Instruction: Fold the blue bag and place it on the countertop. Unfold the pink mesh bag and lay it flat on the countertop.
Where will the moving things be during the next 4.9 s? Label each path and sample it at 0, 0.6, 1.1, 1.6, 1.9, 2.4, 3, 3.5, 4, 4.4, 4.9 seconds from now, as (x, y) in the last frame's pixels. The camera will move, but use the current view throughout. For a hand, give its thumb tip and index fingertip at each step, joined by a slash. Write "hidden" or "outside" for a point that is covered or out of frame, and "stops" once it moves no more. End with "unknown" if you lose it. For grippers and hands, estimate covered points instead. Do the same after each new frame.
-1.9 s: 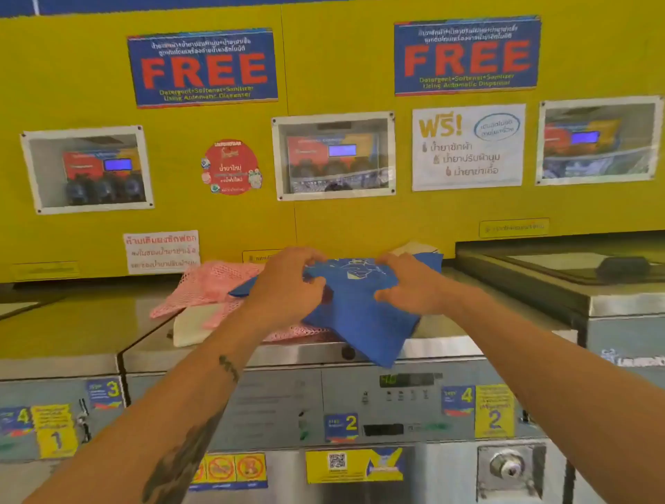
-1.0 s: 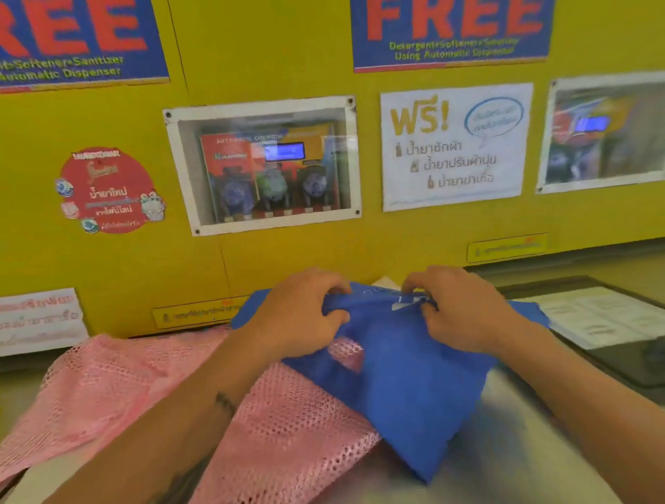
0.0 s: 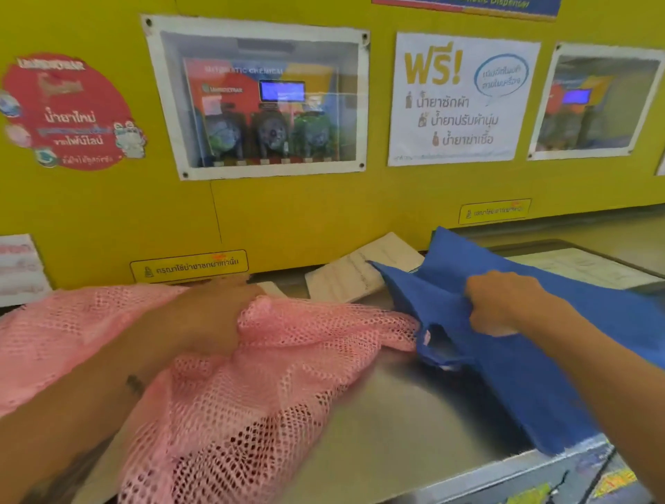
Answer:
blue tote bag: (540, 338) (527, 364) (527, 364) (527, 364) (527, 364) (534, 370) (503, 394) (488, 379) (460, 385) (460, 385) hidden
pink mesh laundry bag: (255, 379) (267, 390) (282, 365) (276, 363) (278, 309) (293, 361) (278, 357) (281, 356) (270, 347) (163, 231) outside
left hand: (249, 342)/(275, 295) (272, 327)/(282, 319) (308, 422)/(294, 375) (331, 375)/(321, 350) (211, 234)/(230, 231) (242, 311)/(248, 312) (249, 339)/(253, 319) (250, 313)/(256, 301) (242, 251)/(240, 251) (66, 214)/(46, 179) outside
right hand: (475, 303)/(468, 298) (363, 308)/(349, 291) (301, 251)/(285, 249) (347, 350)/(293, 284) (307, 272)/(289, 262) (369, 377)/(354, 353) (363, 316)/(338, 292) (361, 282)/(356, 272) (284, 313)/(264, 264) (137, 134)/(129, 144) outside

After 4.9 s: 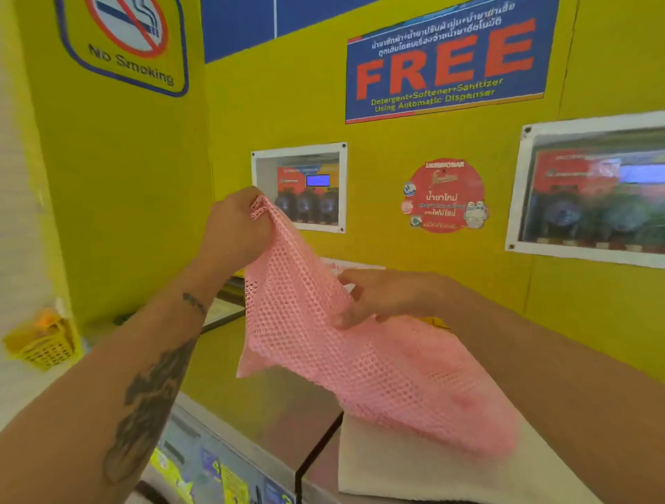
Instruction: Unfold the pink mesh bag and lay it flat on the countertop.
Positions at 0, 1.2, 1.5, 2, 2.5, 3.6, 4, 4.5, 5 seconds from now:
pink mesh laundry bag: (322, 333) (277, 410) (266, 388) (275, 374) (242, 382) (241, 362) (230, 347) (239, 371) (245, 362)
left hand: (267, 211)/(272, 217) (237, 371)/(237, 360) (218, 316)/(225, 311) (243, 325)/(231, 319) (203, 304)/(202, 312) (228, 305)/(241, 313) (207, 271)/(216, 263) (207, 336)/(207, 313) (242, 328)/(240, 318)
right hand: (333, 326)/(329, 295) (295, 354)/(288, 345) (294, 298)/(284, 297) (301, 303)/(298, 293) (286, 312)/(291, 308) (294, 268)/(292, 266) (319, 261)/(318, 261) (270, 330)/(283, 326) (294, 325)/(284, 312)

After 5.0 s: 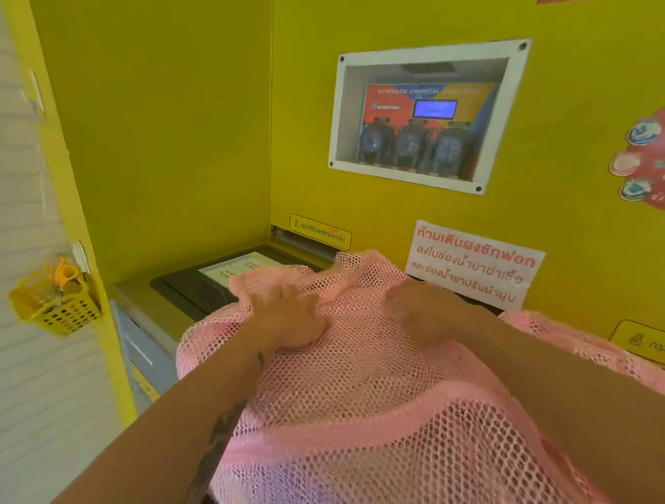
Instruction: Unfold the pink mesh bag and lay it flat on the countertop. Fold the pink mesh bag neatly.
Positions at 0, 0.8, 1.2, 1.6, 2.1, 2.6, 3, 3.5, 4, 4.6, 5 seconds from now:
pink mesh laundry bag: (359, 385) (380, 433) (468, 444) (502, 466) outside (567, 483) hidden hidden hidden hidden hidden
pink mesh laundry bag: (577, 343) (577, 343) outside outside outside outside outside outside outside outside outside
left hand: (330, 317)/(318, 298) (442, 394)/(439, 365) (537, 466)/(490, 381) (581, 401)/(508, 357) (576, 408)/(564, 386) (587, 412)/(547, 375) outside outside outside outside outside
right hand: (405, 322)/(383, 298) (461, 337)/(459, 322) (658, 372)/(630, 361) outside (636, 405)/(591, 366) outside/(633, 361) outside outside outside outside outside

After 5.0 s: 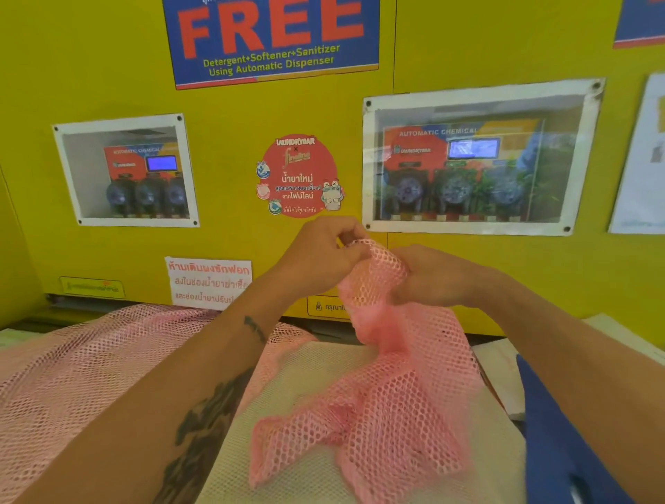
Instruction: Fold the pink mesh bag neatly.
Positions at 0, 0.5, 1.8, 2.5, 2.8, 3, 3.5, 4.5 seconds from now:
pink mesh laundry bag: (390, 379) (396, 364) (275, 334) (193, 301) (135, 376) (161, 433) (177, 421) (161, 406)
left hand: (370, 248)/(367, 250) (364, 327)/(372, 291) (230, 311)/(242, 295) (69, 231)/(74, 214) outside/(10, 369) outside/(19, 345) (108, 359)/(132, 349) (97, 350)/(81, 347)
right hand: (391, 300)/(384, 288) (396, 244)/(377, 247) (300, 166)/(289, 182) (261, 239)/(256, 245) (157, 394)/(161, 393) (95, 435)/(94, 433) (195, 326)/(187, 314) (203, 318)/(204, 338)

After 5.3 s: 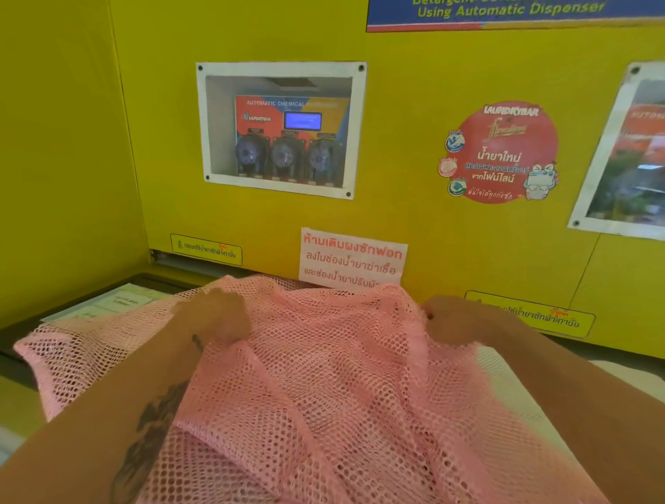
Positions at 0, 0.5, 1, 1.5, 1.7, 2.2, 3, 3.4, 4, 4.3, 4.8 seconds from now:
pink mesh laundry bag: (348, 395) (368, 404) (382, 408) (409, 433) (408, 435) (383, 424) (301, 403) (294, 392) (278, 372) (275, 387) (261, 389)
left hand: (237, 329)/(234, 309) (352, 366)/(363, 313) (411, 354)/(427, 341) outside/(506, 477) outside (307, 430)/(317, 414) (166, 324)/(189, 325) (166, 328)/(184, 323) (81, 285)/(94, 277) (79, 270)/(91, 267) (124, 328)/(139, 311)
right hand: (425, 327)/(423, 335) (467, 289)/(460, 291) (485, 340)/(480, 335) outside/(524, 486) outside outside (258, 350)/(248, 323) (247, 306)/(236, 291) (277, 276)/(284, 267) (246, 292)/(242, 276) (238, 304)/(259, 297)

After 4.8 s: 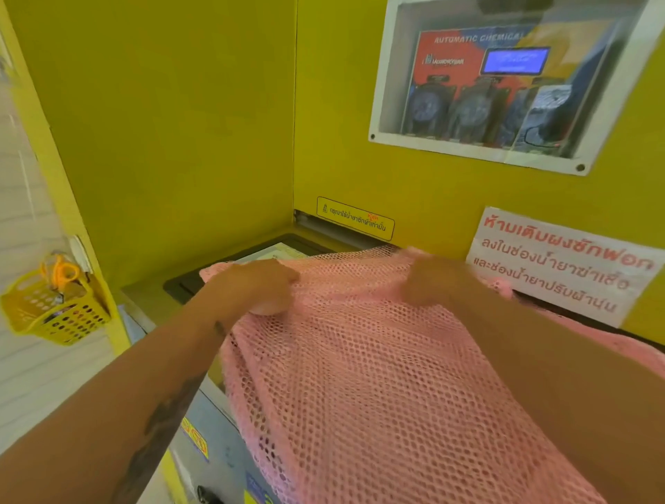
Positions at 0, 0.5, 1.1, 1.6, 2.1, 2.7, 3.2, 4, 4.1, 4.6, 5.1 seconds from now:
pink mesh laundry bag: (416, 390) (382, 365) (413, 412) (477, 488) outside (521, 479) (451, 427) (412, 401) (412, 406) outside (557, 474)
left hand: (288, 292)/(296, 276) (320, 289)/(294, 268) (344, 246)/(342, 246) (492, 469)/(463, 402) outside/(524, 464) (479, 414)/(454, 391) (401, 388)/(362, 338) (266, 278)/(244, 272) (269, 275)/(261, 265) outside outside
right hand: (393, 287)/(410, 280) (357, 273)/(358, 261) (386, 285)/(383, 272) (597, 444)/(559, 384) outside (646, 380)/(623, 357) (453, 357)/(448, 314) (411, 341)/(412, 308) (420, 344)/(418, 312) (627, 461)/(596, 459) outside/(649, 492)

